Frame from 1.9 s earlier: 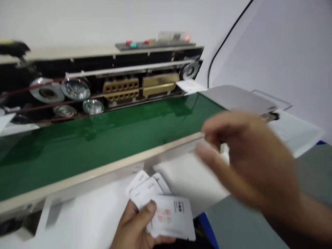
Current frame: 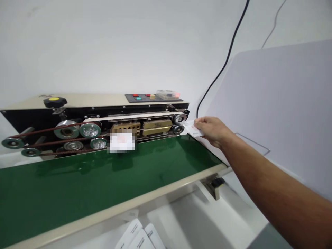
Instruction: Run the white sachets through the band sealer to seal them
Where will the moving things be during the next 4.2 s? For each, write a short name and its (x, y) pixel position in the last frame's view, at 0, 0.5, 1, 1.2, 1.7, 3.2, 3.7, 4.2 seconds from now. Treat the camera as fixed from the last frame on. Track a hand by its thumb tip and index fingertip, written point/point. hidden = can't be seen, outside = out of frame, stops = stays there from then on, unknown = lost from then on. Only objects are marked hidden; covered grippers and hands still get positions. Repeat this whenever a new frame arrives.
white sachet: (193, 128) (175, 137) stops
white sachet: hidden outside outside (155, 239) (154, 247) hidden (197, 129) (178, 134)
right hand: (190, 120)/(192, 126) (176, 150)/(182, 146) outside/(149, 225) (156, 245)/(160, 214) (158, 243)/(166, 248) unknown

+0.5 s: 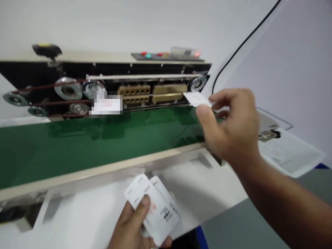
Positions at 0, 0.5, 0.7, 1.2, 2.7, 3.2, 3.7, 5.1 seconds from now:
white sachet: (161, 216) (157, 206) (164, 192) (159, 197) hidden (222, 95) (25, 122) (25, 122)
stack of white sachets: (151, 206) (143, 202) (148, 202) (149, 204) hidden hidden hidden (159, 222)
left hand: (146, 192)/(141, 186) (139, 190)/(143, 178) (142, 190)/(145, 181) (148, 195)/(145, 186) unknown
right hand: (196, 115)/(204, 109) (155, 206)/(160, 180) (166, 195)/(170, 174) (168, 193)/(175, 198) unknown

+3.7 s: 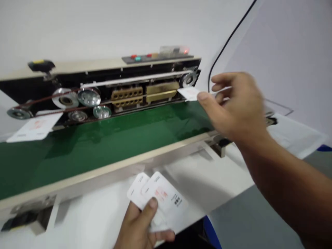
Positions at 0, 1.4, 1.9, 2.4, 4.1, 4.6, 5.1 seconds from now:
white sachet: hidden (180, 188) (214, 96) hidden (131, 116) stops
white sachet: hidden (146, 197) (152, 199) (159, 203) hidden (212, 90) (194, 92)
stack of white sachets: hidden (164, 216) (168, 218) (172, 221) hidden hidden hidden
right hand: (192, 104)/(200, 92) (183, 185)/(183, 166) (223, 89)/(221, 84) unknown

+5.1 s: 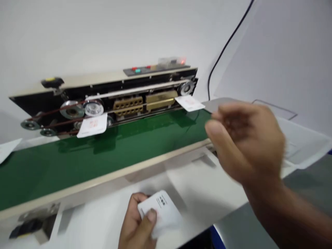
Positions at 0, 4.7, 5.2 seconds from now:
bunch of white sachets: hidden (291, 141) outside
right hand: (202, 127)/(211, 115) (281, 125)/(281, 126) outside

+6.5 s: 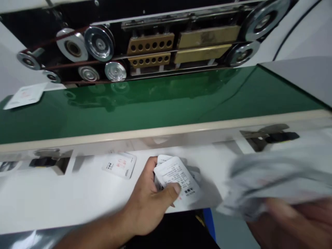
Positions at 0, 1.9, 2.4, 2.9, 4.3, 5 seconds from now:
bunch of white sachets: (175, 181) hidden hidden (172, 197) (169, 201) (170, 192)
white sachet: hidden hidden (313, 45) (256, 49) stops
white sachet: hidden hidden hidden (177, 206) (208, 211) (207, 175)

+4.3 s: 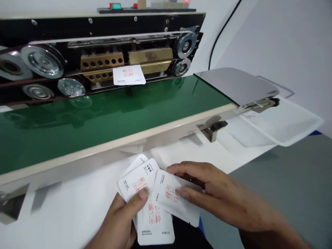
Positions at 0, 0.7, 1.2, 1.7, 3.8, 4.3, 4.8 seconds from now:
bunch of white sachets: (147, 201) (147, 191) (149, 193) (152, 196) hidden hidden (149, 196)
white sachet: (176, 197) (170, 166) (220, 58) (189, 62) (103, 86) stops
white sachet: hidden hidden hidden hidden (237, 159) (211, 57) (186, 46)
left hand: (148, 184)/(139, 173) (148, 190)/(149, 179) unknown
right hand: (180, 188)/(167, 175) (172, 176)/(172, 156) (224, 60)/(229, 47) (191, 60)/(196, 54) (238, 132)/(232, 113) (215, 48)/(217, 47) (173, 118)/(172, 101)

